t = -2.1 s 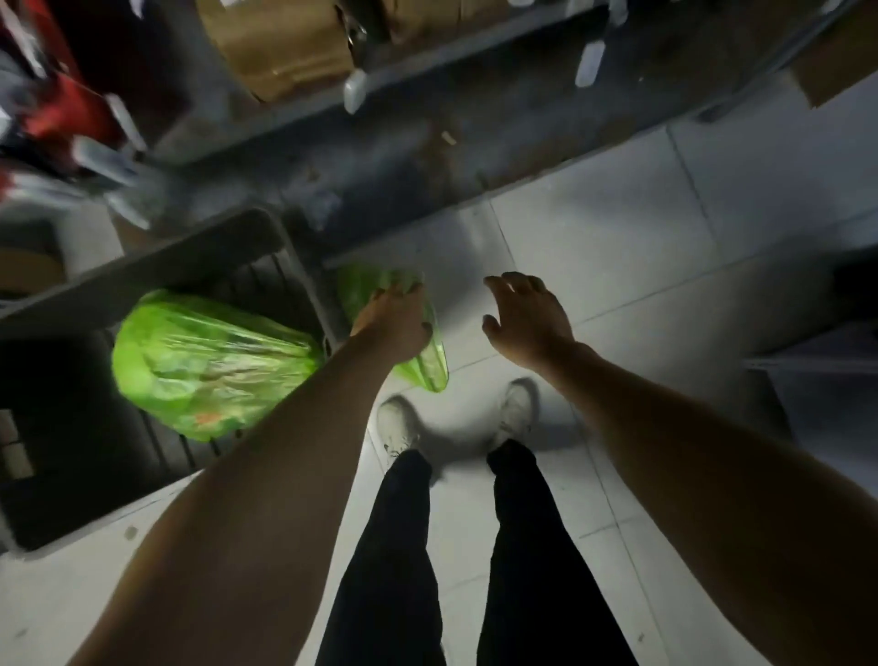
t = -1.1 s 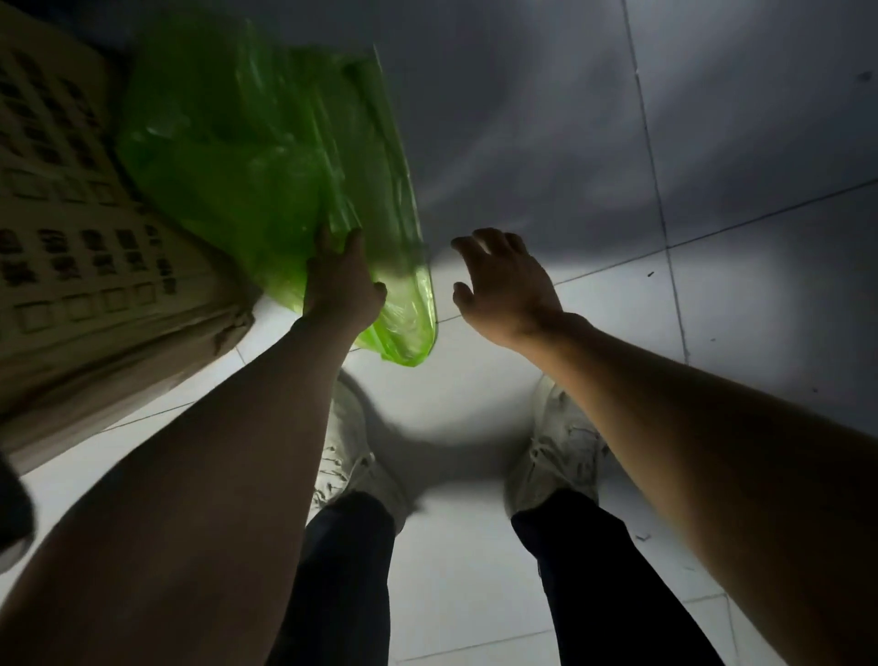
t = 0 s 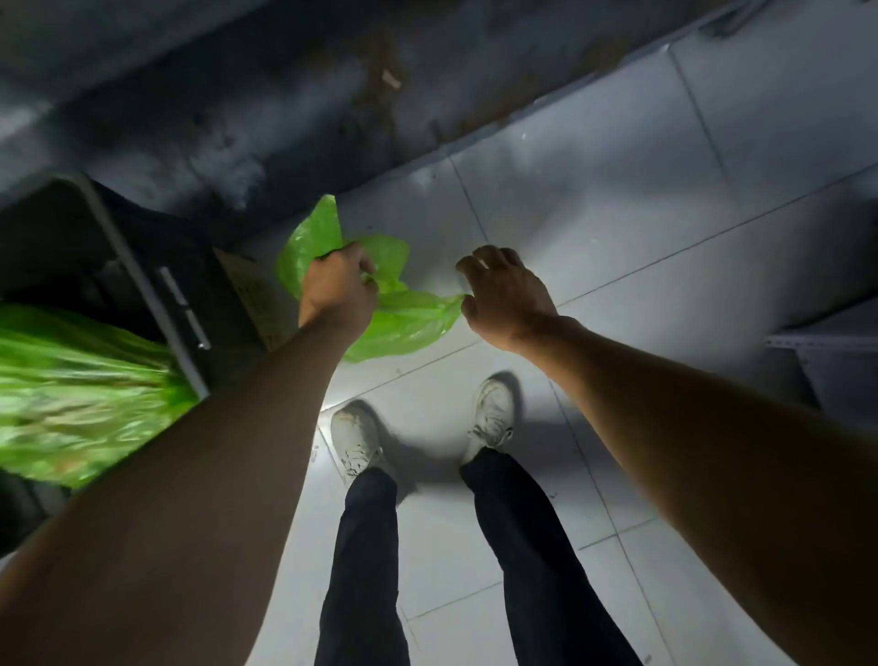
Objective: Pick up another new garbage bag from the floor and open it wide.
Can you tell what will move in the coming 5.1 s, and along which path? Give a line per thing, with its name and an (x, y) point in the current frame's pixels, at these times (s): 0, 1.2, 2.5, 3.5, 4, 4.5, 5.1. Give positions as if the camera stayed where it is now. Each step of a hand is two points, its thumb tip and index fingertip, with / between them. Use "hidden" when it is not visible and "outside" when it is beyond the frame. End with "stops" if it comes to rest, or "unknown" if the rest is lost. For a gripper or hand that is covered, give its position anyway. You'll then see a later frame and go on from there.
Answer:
empty green plastic garbage bag: (377, 295) hidden hidden outside outside outside outside

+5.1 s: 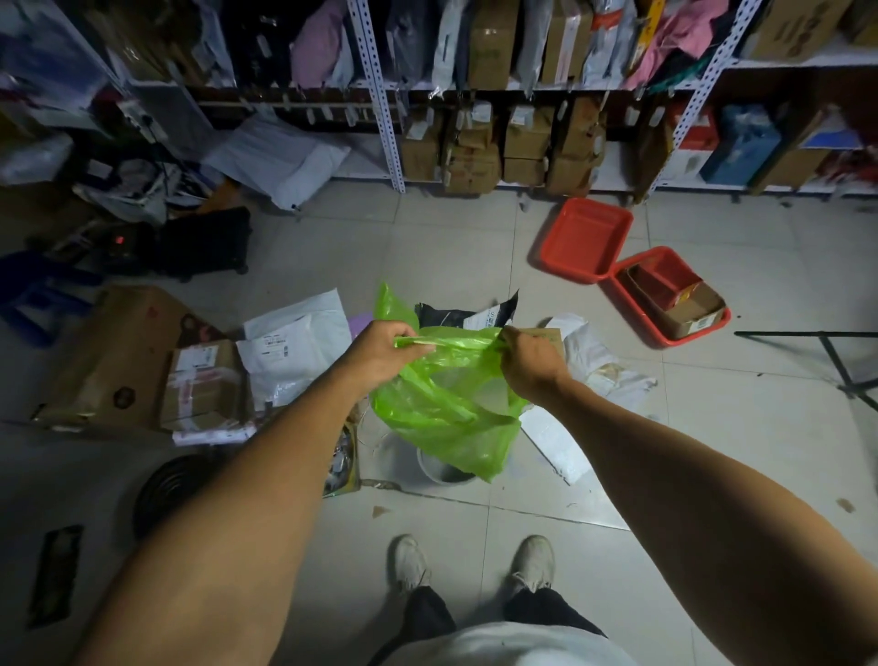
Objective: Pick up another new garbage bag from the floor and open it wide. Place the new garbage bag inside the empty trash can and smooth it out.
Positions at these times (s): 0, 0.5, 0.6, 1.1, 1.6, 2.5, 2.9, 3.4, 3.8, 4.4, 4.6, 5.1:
empty green plastic garbage bag: (450, 391) (437, 425) (435, 432) (442, 439) (449, 448) (454, 457) (454, 460) (451, 460) (451, 461) (453, 453) (452, 444) (454, 445)
left hand: (434, 344)/(422, 352) (392, 418)/(378, 372) (393, 413)/(387, 386) (415, 424)/(412, 425) (434, 436)/(431, 438) (442, 448)/(439, 446) (442, 450)/(439, 447) (417, 444)/(417, 437) (419, 445)/(425, 434) (426, 468)/(424, 423) (425, 453)/(421, 412) (432, 444)/(423, 427)
right hand: (513, 352)/(501, 345) (469, 404)/(493, 382) (483, 413)/(492, 395) (473, 430)/(471, 429) (464, 434)/(471, 434) (465, 450)/(465, 446) (464, 449)/(459, 452) (484, 451)/(489, 442) (481, 464)/(480, 457) (481, 458)/(488, 425) (483, 444)/(486, 413) (476, 441)/(483, 423)

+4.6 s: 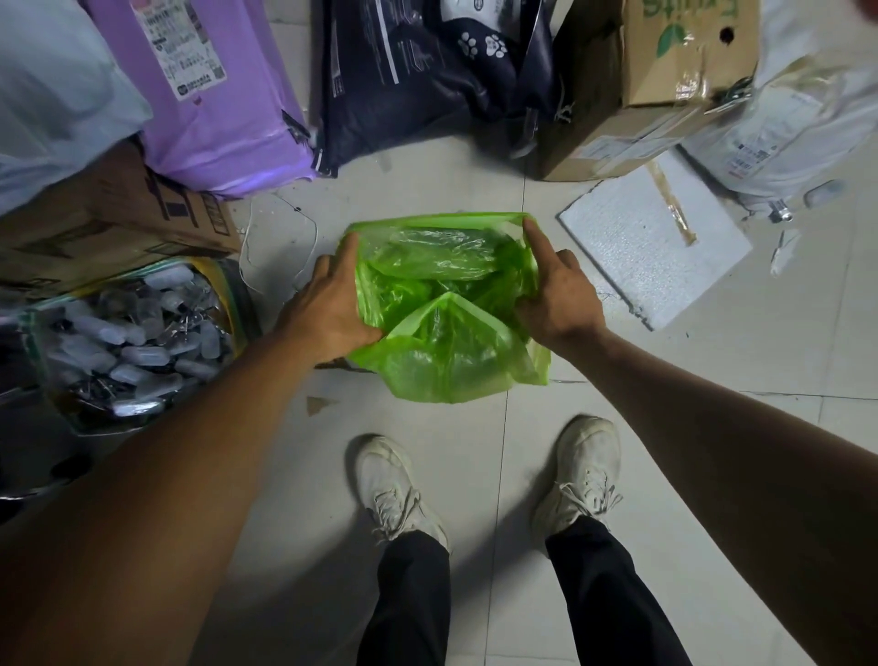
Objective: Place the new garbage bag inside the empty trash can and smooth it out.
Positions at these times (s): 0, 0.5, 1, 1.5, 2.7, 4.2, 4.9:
empty green plastic garbage bag: (446, 305) (450, 305) (450, 322) (442, 318) (443, 308) (450, 295) (461, 298)
left hand: (381, 332)/(353, 227) (394, 308)/(366, 264) (404, 397)/(357, 276) (369, 356)/(346, 274) (352, 349)/(358, 325) (384, 306)/(368, 253) (392, 308)/(376, 249)
right hand: (525, 297)/(532, 215) (507, 293)/(518, 242) (513, 394)/(539, 289) (533, 352)/(549, 302) (520, 354)/(517, 310) (428, 342)/(409, 259) (420, 341)/(422, 266)

